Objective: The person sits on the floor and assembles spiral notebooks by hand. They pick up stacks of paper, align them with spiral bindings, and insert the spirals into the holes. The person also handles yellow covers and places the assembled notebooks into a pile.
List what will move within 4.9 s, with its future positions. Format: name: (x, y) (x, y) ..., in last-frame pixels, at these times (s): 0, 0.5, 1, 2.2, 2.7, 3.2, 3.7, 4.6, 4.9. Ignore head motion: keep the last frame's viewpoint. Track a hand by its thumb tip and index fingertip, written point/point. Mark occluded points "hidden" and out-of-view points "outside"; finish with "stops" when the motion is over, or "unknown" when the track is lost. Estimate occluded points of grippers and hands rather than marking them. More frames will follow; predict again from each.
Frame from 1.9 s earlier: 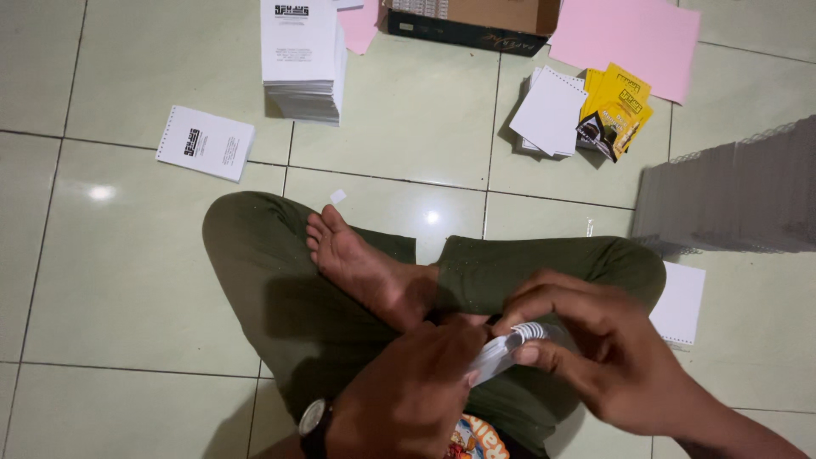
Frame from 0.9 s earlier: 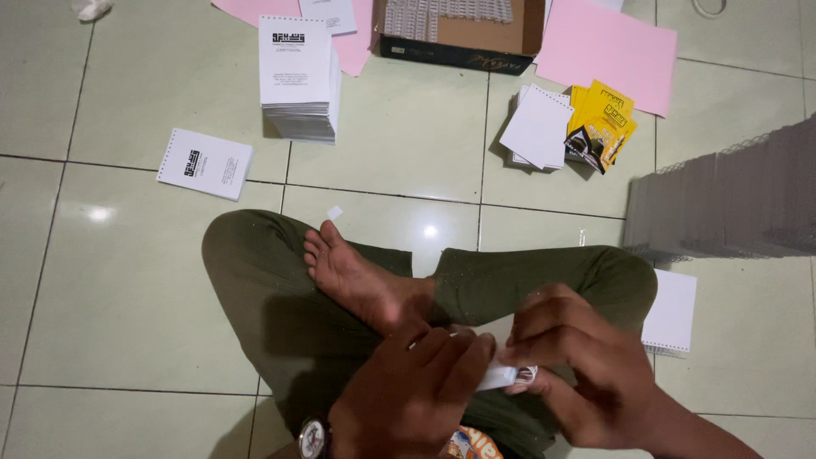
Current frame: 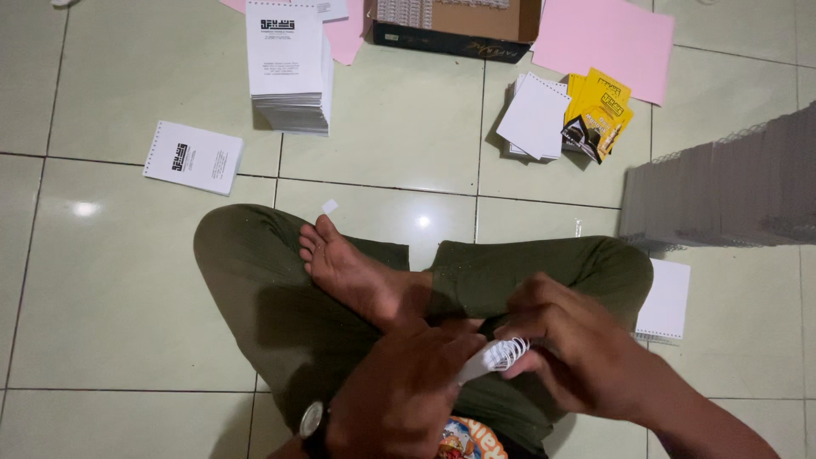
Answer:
white spiral notebook: (488, 360) (478, 359) (478, 382) (461, 390) (473, 392) (480, 382) (487, 367) (481, 355) (483, 356)
left hand: (446, 378)/(482, 350) (444, 396)/(470, 346) (466, 423)/(469, 388) (458, 410)/(480, 413) (467, 413)/(474, 398) (473, 417)/(481, 383) (481, 396)/(494, 367) (476, 380)/(488, 350) (473, 378)/(483, 353)
right hand: (511, 364)/(503, 336) (509, 371)/(507, 327) (545, 384)/(523, 351) (546, 395)/(532, 365) (546, 402)/(526, 376) (542, 386)/(520, 370) (543, 389)/(525, 368) (510, 380)/(526, 394) (531, 379)/(532, 367)

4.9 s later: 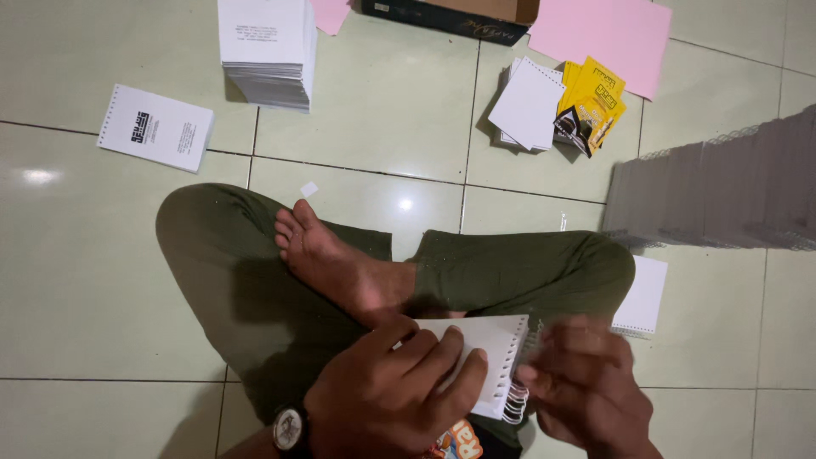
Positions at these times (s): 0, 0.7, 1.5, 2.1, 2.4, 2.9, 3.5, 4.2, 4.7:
white spiral notebook: (474, 361) (458, 382) (446, 380) (448, 373) (488, 365) (498, 359) (506, 365) (518, 363) (510, 372)
left hand: (465, 387)/(475, 358) (480, 400)/(490, 397) (466, 394)/(485, 407) (481, 407)/(484, 388) (467, 443)/(481, 357) (460, 366)/(487, 345) (462, 378)/(505, 344) (480, 381)/(485, 374) (461, 403)/(481, 369)
right hand: (523, 386)/(525, 373) (541, 379)/(550, 377) (539, 381)/(543, 372) (527, 364)/(536, 354) (533, 370)/(541, 350) (523, 381)/(529, 354) (529, 379)/(516, 349) (514, 378)/(535, 361) (526, 397)/(521, 365)

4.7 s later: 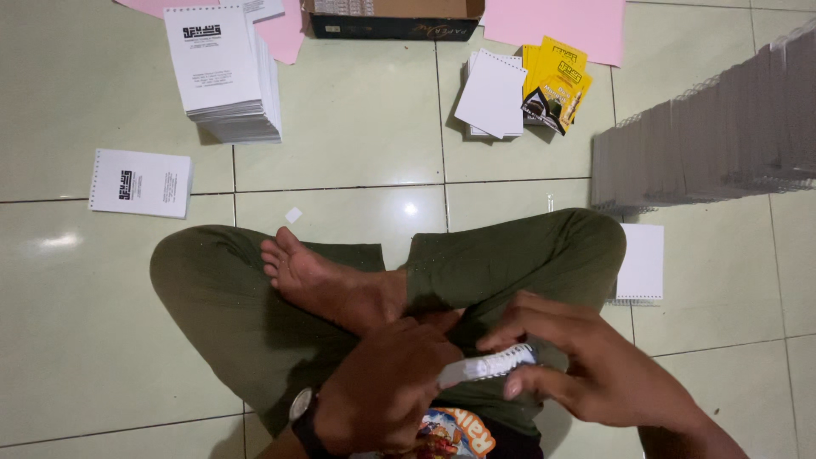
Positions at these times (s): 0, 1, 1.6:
white spiral notebook: (486, 366) (467, 342) (433, 309)
left hand: (447, 403)/(462, 366) (448, 356)/(464, 312) (419, 317)/(424, 303)
right hand: (497, 388)/(492, 357) (481, 333)/(482, 323) (436, 293)/(440, 283)

